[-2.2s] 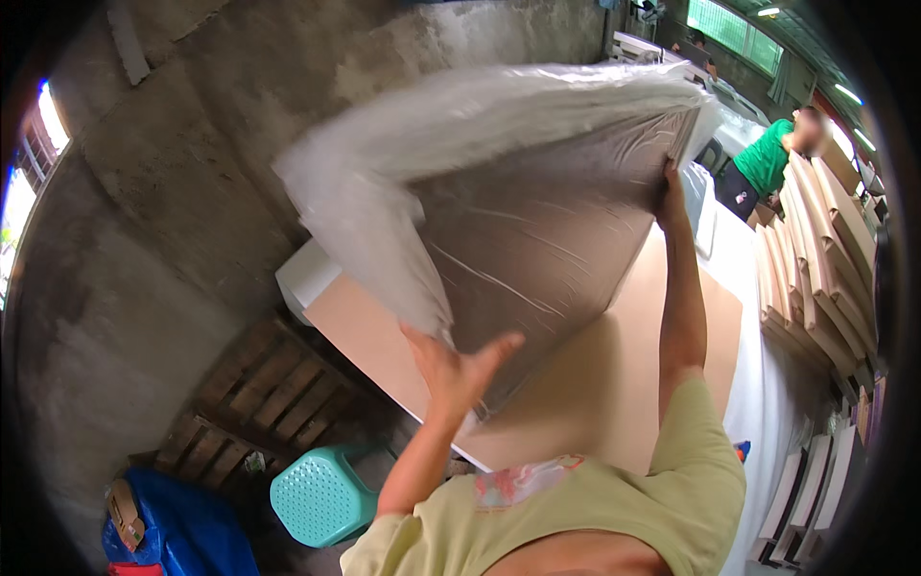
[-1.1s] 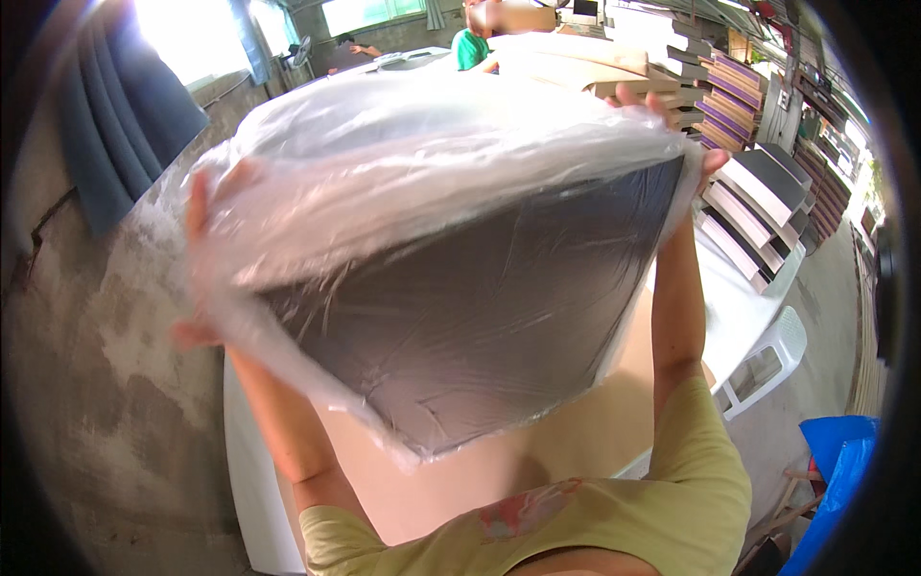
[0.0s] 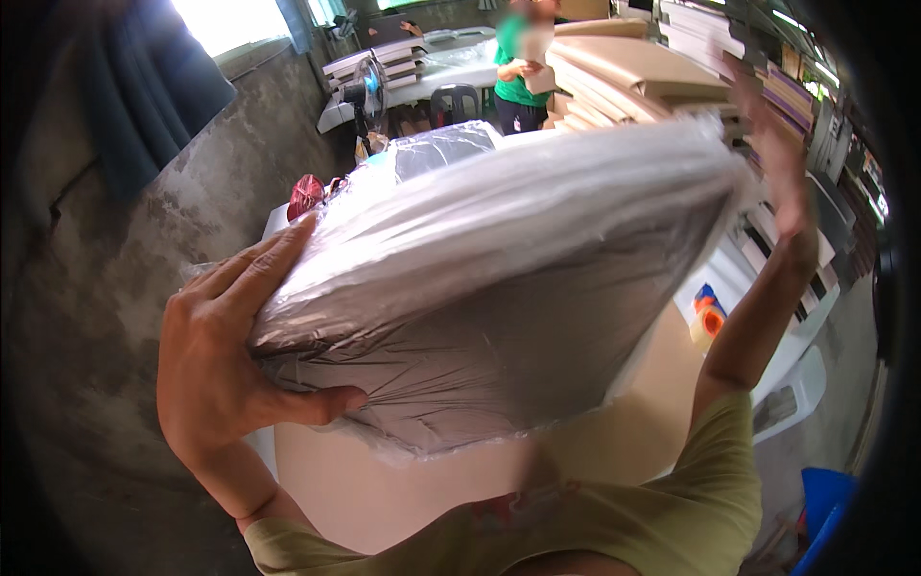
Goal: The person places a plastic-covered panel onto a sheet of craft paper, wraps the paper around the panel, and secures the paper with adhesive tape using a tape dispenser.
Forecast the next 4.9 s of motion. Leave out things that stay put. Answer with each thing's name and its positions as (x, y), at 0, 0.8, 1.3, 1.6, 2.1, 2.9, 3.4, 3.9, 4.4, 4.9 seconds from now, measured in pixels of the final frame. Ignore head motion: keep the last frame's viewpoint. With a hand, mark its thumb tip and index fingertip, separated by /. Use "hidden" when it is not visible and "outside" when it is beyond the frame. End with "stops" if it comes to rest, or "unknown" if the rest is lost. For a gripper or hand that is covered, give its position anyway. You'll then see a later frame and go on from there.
plastic-covered dark panel: (482, 310) (520, 417) (518, 359) (515, 351) (536, 362) (471, 336) (453, 317) (472, 284) (460, 364) (479, 357)
brown craft paper sheet: (482, 468) (482, 468) (482, 468) (482, 468) (482, 468) (482, 468) (482, 468) (482, 468) (482, 468) (326, 418)
left hand: (331, 377)/(306, 217) (329, 434)/(284, 282) (235, 448)/(244, 375) (263, 435)/(260, 379) (267, 471)/(269, 403) (348, 411)/(331, 377) (382, 417)/(363, 388) (406, 365)/(397, 367) (408, 388)/(407, 404) (307, 447)/(286, 460)
right hand: (772, 230)/(725, 101) (696, 289)/(678, 193) (708, 265)/(689, 213) (719, 275)/(699, 218) (713, 279)/(692, 225) (634, 321)/(631, 277) (640, 329)/(639, 310) (619, 285)/(614, 285) (532, 329)/(551, 335) (546, 318)/(564, 325)

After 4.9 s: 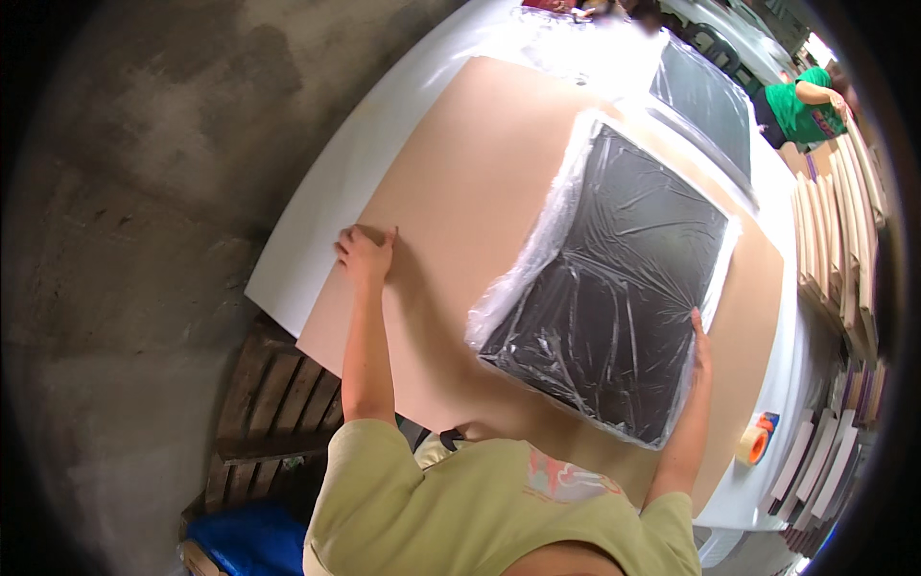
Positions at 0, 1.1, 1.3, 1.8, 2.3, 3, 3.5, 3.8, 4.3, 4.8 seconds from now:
plastic-covered dark panel: (619, 281) (619, 282) (624, 282) (612, 277) (667, 318) (666, 323) (682, 311) stops
brown craft paper sheet: (497, 245) (486, 253) (484, 251) (489, 244) (600, 294) (606, 288) (594, 284) (607, 297) (604, 264) (633, 284)
left hand: (388, 231)/(352, 231) (347, 235)/(342, 234) (349, 234)/(346, 233) (387, 275)/(404, 195) (613, 394)/(646, 347) (619, 392)/(650, 348) (645, 428)/(652, 364) (525, 295)/(506, 268) (571, 146)/(549, 138) (604, 346)/(613, 304)
right hand: (694, 310)/(688, 323) (695, 307)/(691, 316) (695, 308)/(689, 316) (687, 303)/(680, 311) (681, 304)/(676, 321) (679, 304)/(673, 325) (656, 302)/(706, 316) unknown

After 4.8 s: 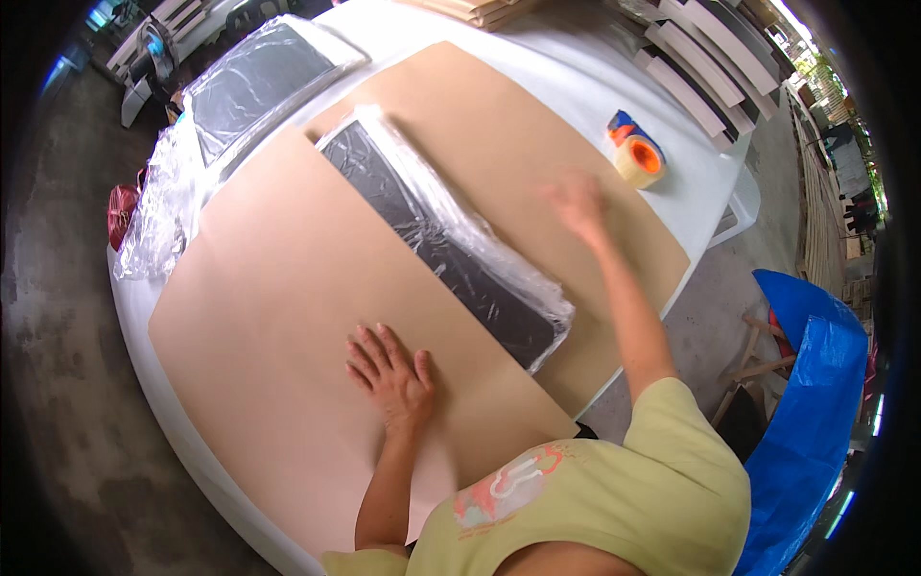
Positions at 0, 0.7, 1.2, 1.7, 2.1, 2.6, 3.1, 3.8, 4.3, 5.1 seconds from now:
brown craft paper sheet: (367, 295) (385, 296) (407, 304) (379, 334) (390, 321) (414, 291) (384, 295) (414, 288) stops
blue and orange tape dispenser: (636, 153) (636, 153) (636, 153) (636, 153) (636, 153) (636, 153) (672, 123) (325, 253) (290, 271) (312, 340)
left hand: (420, 353)/(379, 328) (409, 351)/(370, 327) (390, 358)/(377, 324) (364, 342)/(366, 328) (365, 343)/(361, 355) (352, 365)/(333, 324) (359, 360)/(340, 321) (377, 359)/(352, 323) (241, 235)/(252, 236) (289, 259)/(256, 237)
right hand: (542, 194)/(560, 174) (635, 200)/(635, 189) (499, 407)/(513, 395) (425, 428)/(437, 422) (428, 432)/(441, 421) (649, 153)/(675, 129) (676, 120)/(672, 112) (317, 275)/(375, 236) (294, 294)/(281, 276) (300, 347)/(303, 323)

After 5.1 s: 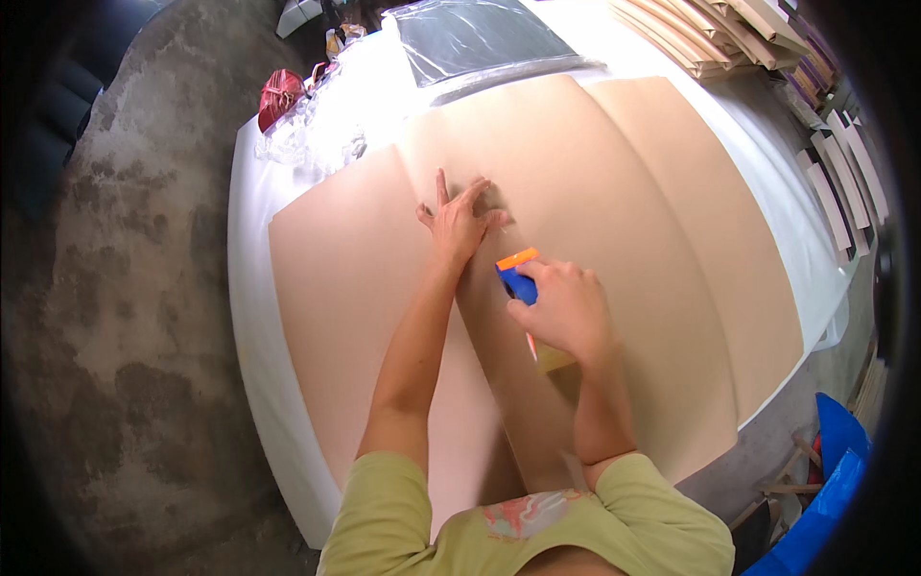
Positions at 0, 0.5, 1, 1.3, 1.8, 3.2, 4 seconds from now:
brown craft paper sheet: (561, 252) (561, 252) (561, 252) (561, 252) (561, 252) (574, 290) (561, 268)
blue and orange tape dispenser: (532, 302) (539, 319) (598, 403) (593, 377) (763, 424) (760, 284) (760, 284)
left hand: (504, 211)/(474, 173) (528, 248)/(539, 226) (554, 247)/(532, 197) (545, 251)/(524, 201) (585, 373)/(575, 317) (528, 471)/(571, 417) (544, 445)/(571, 431)
right hand: (520, 305)/(526, 281) (524, 312)/(527, 277) (582, 372)/(601, 380) (573, 360)/(581, 367) (794, 400)/(766, 399) (587, 471)/(601, 458) (600, 469)/(621, 451)

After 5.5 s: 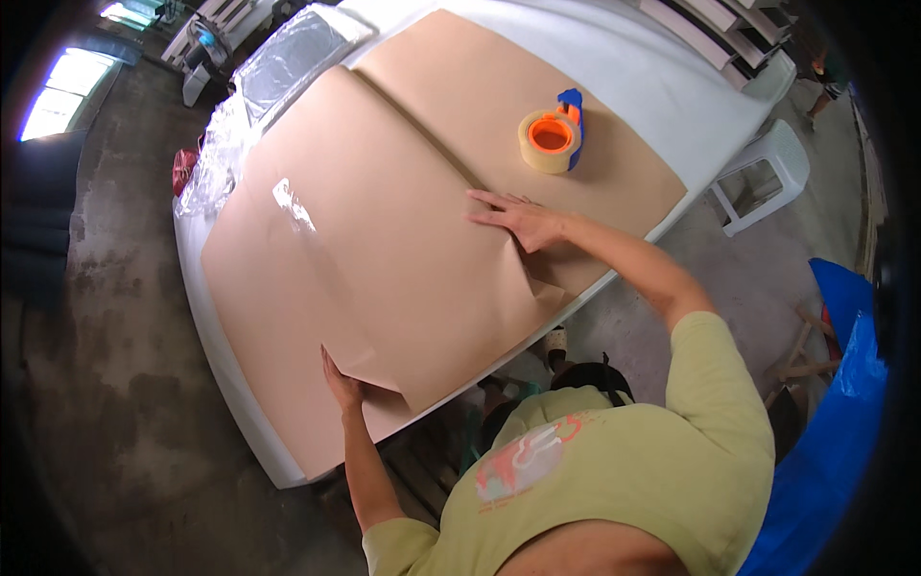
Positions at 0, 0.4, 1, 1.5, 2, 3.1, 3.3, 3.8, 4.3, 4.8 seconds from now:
brown craft paper sheet: (381, 238) (393, 238) (399, 228) (389, 232) (396, 236) (346, 261) (346, 261) (366, 243) (384, 231) (374, 214)
left hand: (356, 358)/(327, 342) (408, 373)/(368, 367) (533, 327)/(521, 321) (456, 335)/(444, 327) (455, 329)/(443, 321) (433, 429)/(404, 404) (348, 340)/(299, 317) (395, 353)/(366, 316) (426, 320)/(398, 280) (420, 318)/(400, 281)
right hand: (519, 252)/(467, 212) (543, 285)/(477, 225) (528, 281)/(472, 218) (500, 249)/(473, 193) (518, 264)/(512, 196) (564, 380)/(553, 344) (417, 296)/(398, 246) (444, 311)/(405, 286) (515, 250)/(472, 235) (508, 294)/(463, 291)

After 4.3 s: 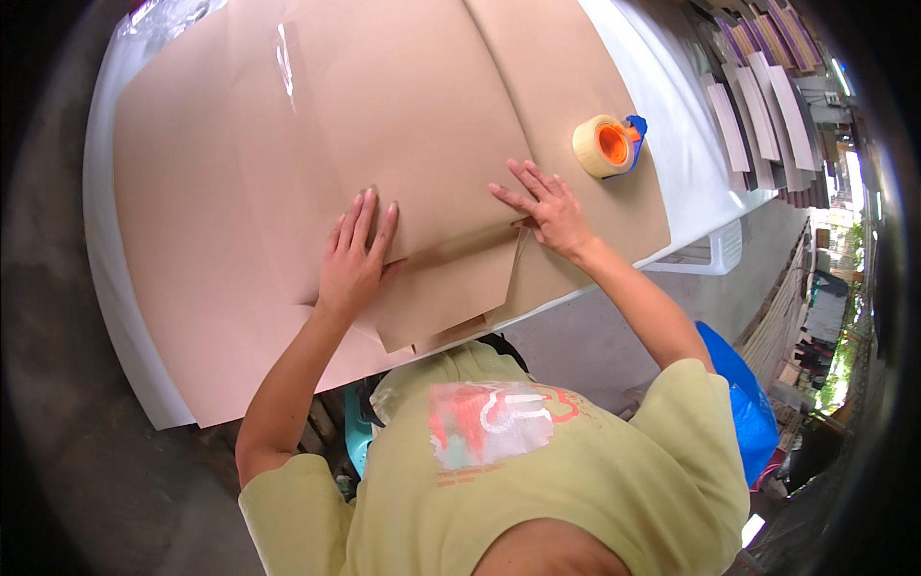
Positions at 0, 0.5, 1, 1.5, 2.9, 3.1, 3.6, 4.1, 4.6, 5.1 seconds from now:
brown craft paper sheet: (389, 137) (389, 112) (352, 117) (361, 86) (359, 121) (356, 118) (356, 111) (350, 117) stops
blue and orange tape dispenser: (610, 145) (610, 145) (610, 145) (610, 145) (575, 73) (444, 173) (369, 231) (415, 208) (404, 204) (434, 189)
left hand: (401, 260)/(396, 204) (391, 254)/(394, 206) (315, 289)/(313, 243) (369, 232)/(353, 231) (393, 182)/(336, 184) (362, 189)/(331, 174) (280, 225)/(312, 188) (337, 193)/(268, 218) (226, 248)/(178, 312) (307, 221)/(276, 210)
right hand: (521, 221)/(495, 189) (495, 261)/(463, 244) (497, 211)/(476, 196) (489, 200)/(504, 198) (601, 86)/(569, 38) (489, 135)/(419, 123) (404, 207)/(355, 209) (440, 194)/(402, 193) (414, 193)/(378, 191) (452, 182)/(409, 184)

